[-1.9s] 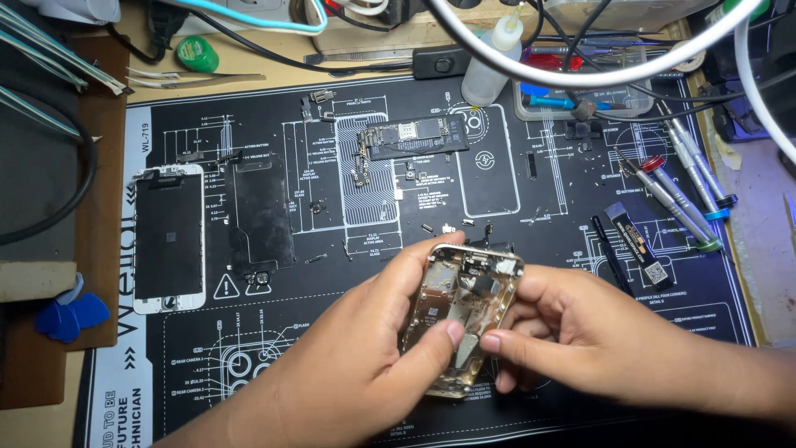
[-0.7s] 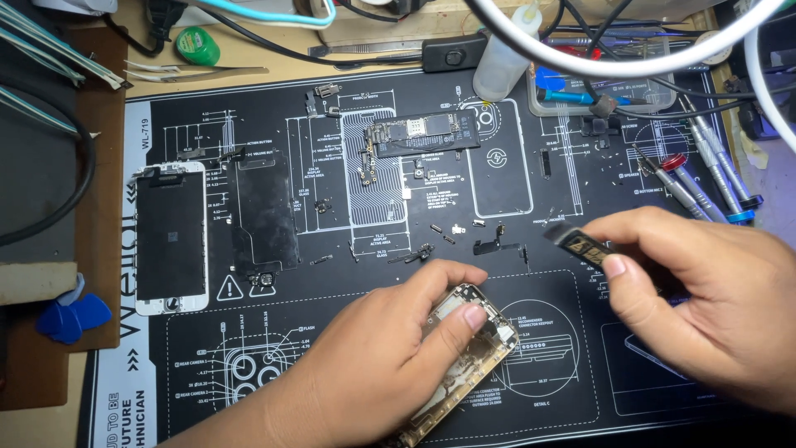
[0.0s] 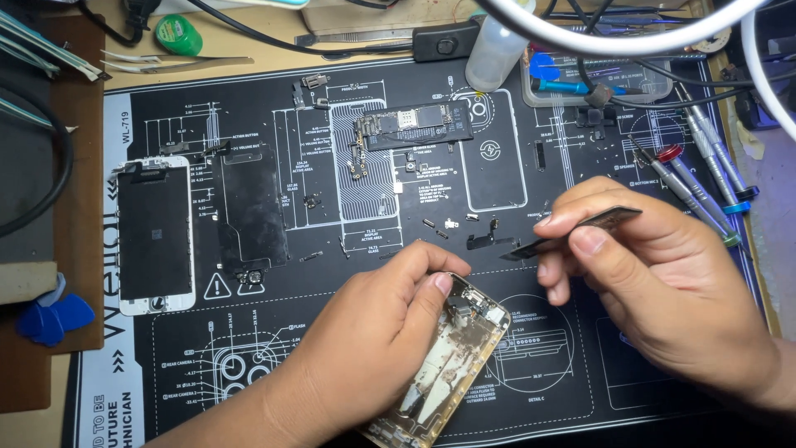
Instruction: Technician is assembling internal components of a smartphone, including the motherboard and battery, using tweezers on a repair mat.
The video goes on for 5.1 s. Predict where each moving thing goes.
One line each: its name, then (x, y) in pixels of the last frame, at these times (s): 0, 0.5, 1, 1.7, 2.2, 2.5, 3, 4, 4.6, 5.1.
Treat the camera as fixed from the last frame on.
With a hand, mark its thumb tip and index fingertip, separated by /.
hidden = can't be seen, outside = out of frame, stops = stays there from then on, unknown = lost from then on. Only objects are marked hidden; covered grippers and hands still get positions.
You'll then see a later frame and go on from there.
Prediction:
gold phone back housing: (444, 365) (439, 362) (452, 361) (454, 359) (464, 366) (468, 369) (467, 369) (475, 371) stops
flat black metal pry tool: (572, 233) (549, 259) (542, 273) (546, 286) (545, 329) (557, 313) (552, 346) (570, 299) (578, 287) (563, 341)
left hand: (441, 279)/(463, 279) (428, 274)/(451, 271) (433, 276)/(462, 279) (432, 277)/(465, 278) (440, 288)/(472, 282) (445, 289)/(476, 281) (445, 291)/(477, 282) (455, 296)/(484, 279) (457, 298)/(492, 293) (457, 299)/(493, 294)
right hand: (582, 237)/(541, 234) (523, 277)/(520, 260) (503, 283)/(505, 263) (504, 301)/(507, 271) (505, 326)/(507, 299) (509, 320)/(506, 290) (524, 347)/(502, 306) (526, 309)/(518, 281) (528, 305)/(522, 279) (548, 344)/(510, 309)

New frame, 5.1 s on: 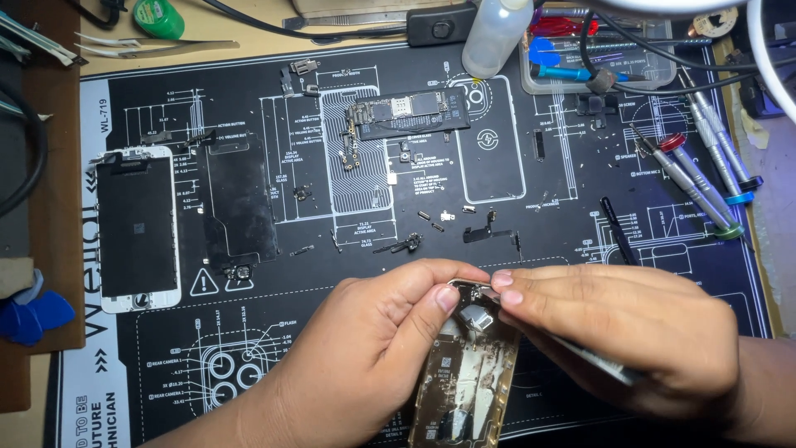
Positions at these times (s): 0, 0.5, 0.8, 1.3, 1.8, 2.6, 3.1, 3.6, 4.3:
gold phone back housing: (470, 371) (464, 369) (463, 363) (468, 366) (458, 347) (469, 342) (469, 354) (470, 375) (468, 376)
flat black metal pry tool: (563, 340) (563, 263) (559, 326) (558, 338) (551, 302) (566, 277) (576, 278) (563, 329) (568, 265)
left hand: (451, 294)/(489, 289) (453, 291)/(488, 288) (446, 284)/(483, 276) (452, 288)/(489, 280) (443, 267)/(478, 259) (448, 266)/(481, 252) (453, 269)/(487, 257) (452, 277)/(490, 268) (453, 282)/(490, 271)
right hand: (545, 341)/(506, 304) (516, 289)/(505, 267) (515, 318)/(506, 291) (555, 342)/(506, 298) (529, 308)/(495, 269) (520, 283)/(509, 254) (529, 283)/(512, 258) (536, 321)/(512, 299) (529, 283)/(517, 254)

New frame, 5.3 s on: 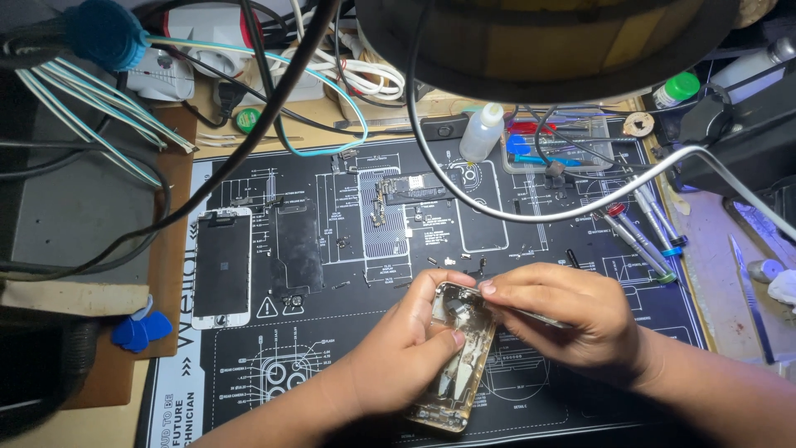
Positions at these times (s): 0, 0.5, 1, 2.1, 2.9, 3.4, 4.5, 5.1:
gold phone back housing: (454, 357) (455, 367) (459, 368) (457, 367) (455, 371) (456, 372) (459, 373) (461, 375)
flat black metal pry tool: (529, 312) (511, 340) (521, 301) (523, 298) (522, 311) (517, 343) (522, 329) (527, 319)
left hand: (457, 335)/(472, 291) (457, 339)/(473, 293) (461, 342)/(475, 297) (460, 345)/(474, 300) (460, 345)/(476, 300) (456, 347)/(475, 301) (463, 350)/(479, 308) (463, 350)/(481, 307)
right hand: (495, 313)/(486, 294) (496, 331)/(479, 311) (492, 311)/(483, 292) (494, 311)/(494, 294) (490, 318)/(492, 304) (487, 330)/(482, 320) (492, 329)/(485, 311) (493, 328)/(490, 311)

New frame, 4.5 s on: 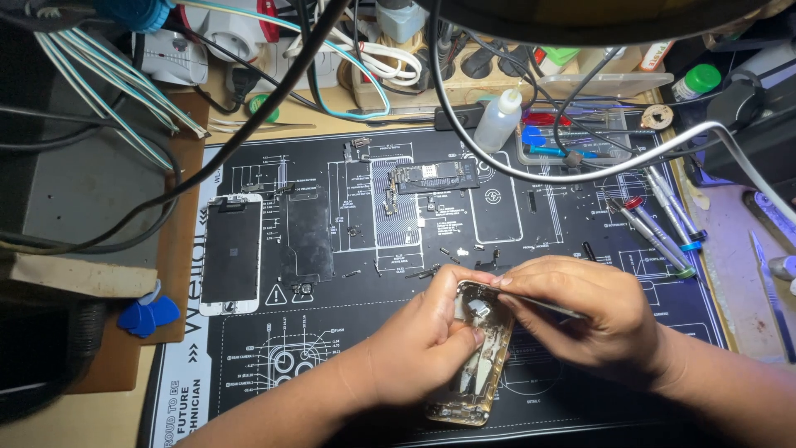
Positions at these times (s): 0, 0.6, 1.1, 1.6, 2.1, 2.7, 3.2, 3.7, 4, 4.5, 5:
flat black metal pry tool: (537, 305) (542, 295) (540, 282) (541, 280) (546, 276) (558, 270) (555, 270) (549, 257) (550, 263) (555, 265) (554, 275)
left hand: (475, 330)/(491, 288) (475, 330)/(493, 288) (476, 335)/(494, 289) (477, 333)/(495, 288) (475, 328)/(491, 286) (476, 307)/(486, 274) (475, 306)/(486, 274) (476, 307)/(488, 276) (473, 307)/(487, 274) (465, 299)/(474, 262) (465, 299)/(472, 261)
right hand: (507, 305)/(500, 287) (507, 305)/(504, 287) (509, 295)/(504, 286) (510, 292)/(506, 280) (514, 289)/(511, 277) (525, 285)/(522, 271) (520, 286)/(517, 272) (520, 278)/(513, 271) (518, 281)/(516, 275) (526, 279)/(523, 263) (518, 280)/(514, 266)

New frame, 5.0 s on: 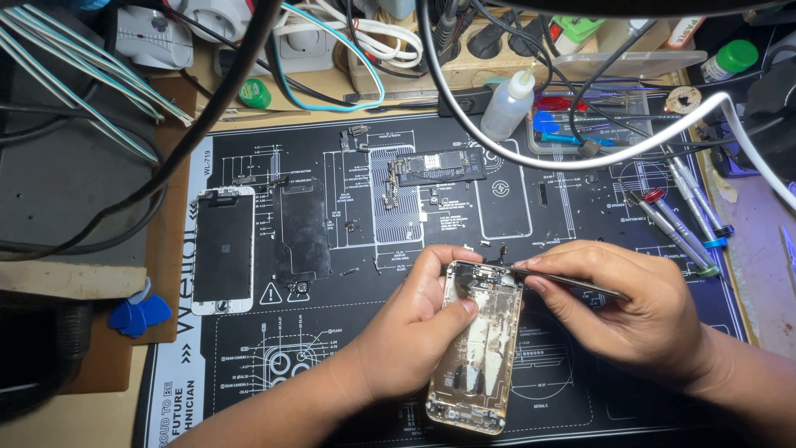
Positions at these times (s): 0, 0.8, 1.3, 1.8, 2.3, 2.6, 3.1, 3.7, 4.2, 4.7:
flat black metal pry tool: (572, 281) (567, 264) (569, 254) (576, 261) (575, 285) (577, 259) (575, 257) (575, 262) (575, 252) (571, 281)
left hand: (473, 303)/(481, 262) (472, 302)/(477, 262) (474, 305)/(482, 265) (476, 309)/(488, 272) (475, 309)/(485, 273) (480, 311)/(491, 276) (479, 311)/(491, 276) (478, 309)/(490, 274) (482, 309)/(491, 277) (475, 306)/(487, 269)
right hand: (532, 286)/(528, 271) (531, 277)/(525, 266) (536, 270)/(530, 262) (540, 281)/(533, 273) (539, 295)/(528, 277) (541, 282)/(533, 276) (541, 281)/(531, 275) (540, 285)/(533, 276) (539, 279)/(530, 273) (533, 286)/(529, 268)

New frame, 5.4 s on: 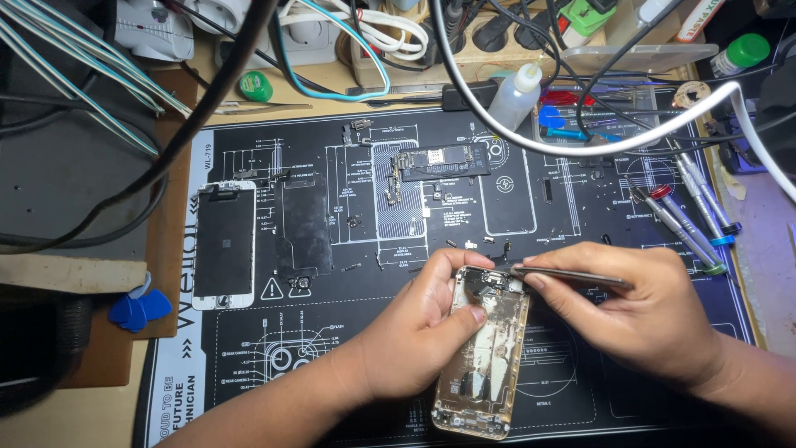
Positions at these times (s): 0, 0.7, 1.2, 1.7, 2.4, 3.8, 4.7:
flat black metal pry tool: (571, 275) (575, 290) (579, 262) (582, 273) (587, 285) (586, 258) (587, 279)
right hand: (533, 285)/(526, 268) (540, 296)/(531, 275) (542, 284)/(531, 274) (558, 279)/(541, 264) (548, 293)/(543, 274) (551, 280)/(539, 273) (551, 293)/(538, 278)

